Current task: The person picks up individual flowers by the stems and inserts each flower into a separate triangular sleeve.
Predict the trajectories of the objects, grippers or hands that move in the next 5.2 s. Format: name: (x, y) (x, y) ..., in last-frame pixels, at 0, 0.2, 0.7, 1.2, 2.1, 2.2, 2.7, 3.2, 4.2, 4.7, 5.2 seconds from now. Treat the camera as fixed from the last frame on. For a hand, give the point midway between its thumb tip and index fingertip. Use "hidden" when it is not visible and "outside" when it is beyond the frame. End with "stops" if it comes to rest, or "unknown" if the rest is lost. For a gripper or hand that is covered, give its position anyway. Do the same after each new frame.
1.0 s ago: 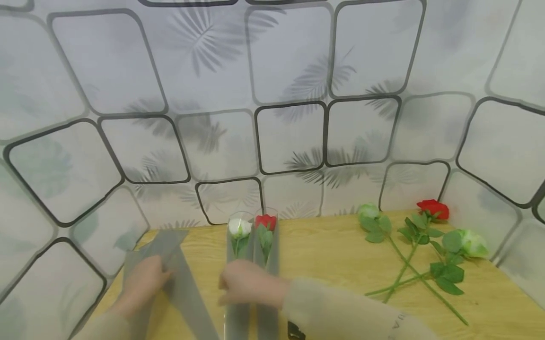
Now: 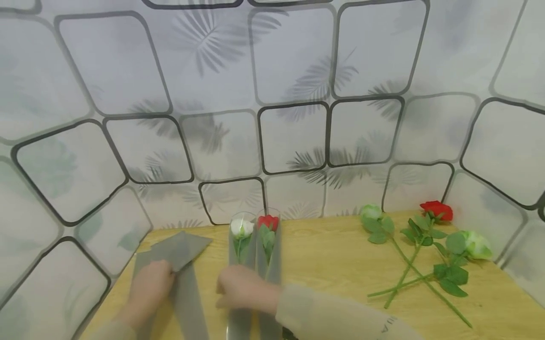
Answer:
gray triangular flower sleeve: (170, 262) (176, 265) (188, 266) (204, 255) (213, 253) (215, 253) (238, 258) (241, 271) (250, 289) (245, 295) (244, 281)
left hand: (171, 277) (179, 275) (194, 263) (212, 252) (229, 256) (230, 257) (250, 261) (285, 248) (294, 250) (286, 246) (286, 247)
right hand: (222, 300) (222, 296) (229, 282) (241, 246) (277, 226) (280, 227) (291, 234) (292, 247) (293, 252) (304, 252) (307, 260)

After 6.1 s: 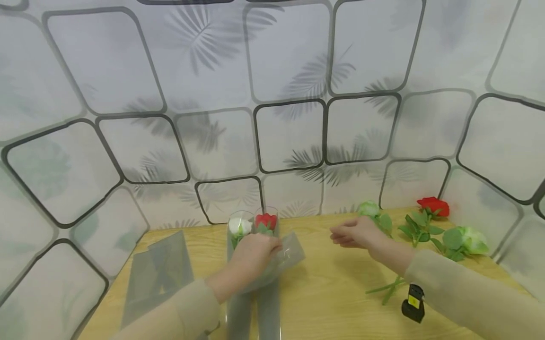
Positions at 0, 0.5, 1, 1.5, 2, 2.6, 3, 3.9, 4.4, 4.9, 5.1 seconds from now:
pale green rose: (447, 252) (447, 252) (447, 252) (447, 252) (447, 252) (446, 256) (442, 256) (450, 258) (431, 240) (409, 221) (402, 220)
right hand: (332, 230) (366, 213) unknown

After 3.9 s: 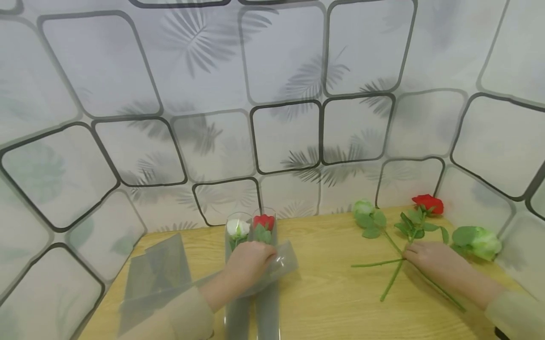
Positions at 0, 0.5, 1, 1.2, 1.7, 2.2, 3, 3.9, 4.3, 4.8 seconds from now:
gray triangular flower sleeve: (232, 285) (232, 284) (233, 281) (234, 281) (236, 278) (230, 271) (226, 257) (226, 265) stops
pale green rose: (445, 253) (426, 236) (404, 216) (398, 216) (379, 217) (361, 226) (331, 249) (323, 246) (314, 256) (316, 256)
left hand: (275, 257) (276, 258) (280, 258) (281, 258) (287, 257) (286, 257) (284, 251) (283, 248) stops
right hand: (407, 256) (391, 245) (366, 235) (360, 234) (339, 236) (322, 242) (295, 253) (288, 256) (305, 249) (338, 256)

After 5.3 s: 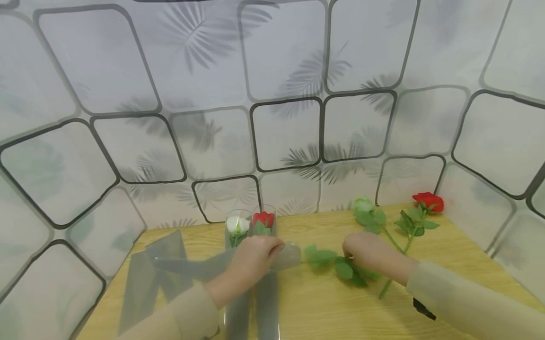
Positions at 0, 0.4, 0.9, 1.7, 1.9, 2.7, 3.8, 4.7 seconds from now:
gray triangular flower sleeve: (226, 263) (226, 262) (227, 268) (229, 270) (228, 268) (224, 262) (231, 260) (236, 250)
pale green rose: (319, 259) (319, 257) (313, 249) (296, 257) (293, 258) (286, 252) (264, 255) (263, 247)
left hand: (283, 246) (283, 247) (285, 250) (293, 248) (291, 245) (282, 236) (291, 238) (292, 231)
right hand: (351, 260) (354, 253) (346, 242) (318, 255) (315, 254) (330, 251) (297, 256) (313, 243)

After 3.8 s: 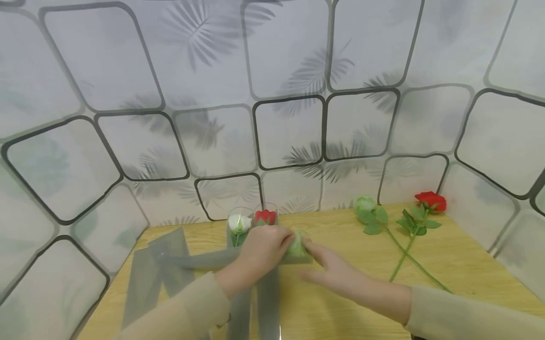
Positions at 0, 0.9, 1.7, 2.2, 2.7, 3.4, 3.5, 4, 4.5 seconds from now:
gray triangular flower sleeve: (233, 257) (237, 247) (248, 246) (258, 245) (264, 247) (267, 246) (266, 246) (266, 241) (270, 251)
pale green rose: (266, 252) (265, 245) (277, 244) (278, 246) (278, 246) (280, 245) (280, 244) (282, 227) (289, 216)
left hand: (293, 236) (294, 229) (309, 231) (296, 228) (267, 233) (251, 249) (248, 249) (251, 243) (278, 241)
right hand: (298, 253) (315, 241) (301, 249) (307, 249) (313, 249) (315, 246) (315, 244) (324, 212) (304, 214)

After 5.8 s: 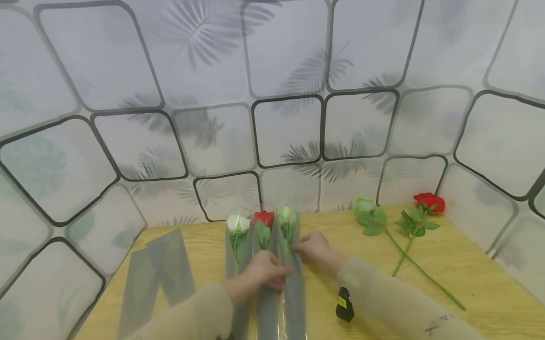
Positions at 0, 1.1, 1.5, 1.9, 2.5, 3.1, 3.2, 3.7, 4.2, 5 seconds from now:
gray triangular flower sleeve: (140, 292) (140, 292) (140, 292) (140, 292) (140, 292) (150, 288) (150, 289) (161, 288) (172, 278) (204, 262)
left hand: (289, 273) (272, 272) (244, 258) (213, 256) (163, 274) (149, 296) (149, 297) (157, 293) (170, 277) (204, 257)
right hand: (294, 248) (291, 233) (272, 241) (237, 268) (204, 324) outside outside (197, 320) (206, 292) (226, 250)

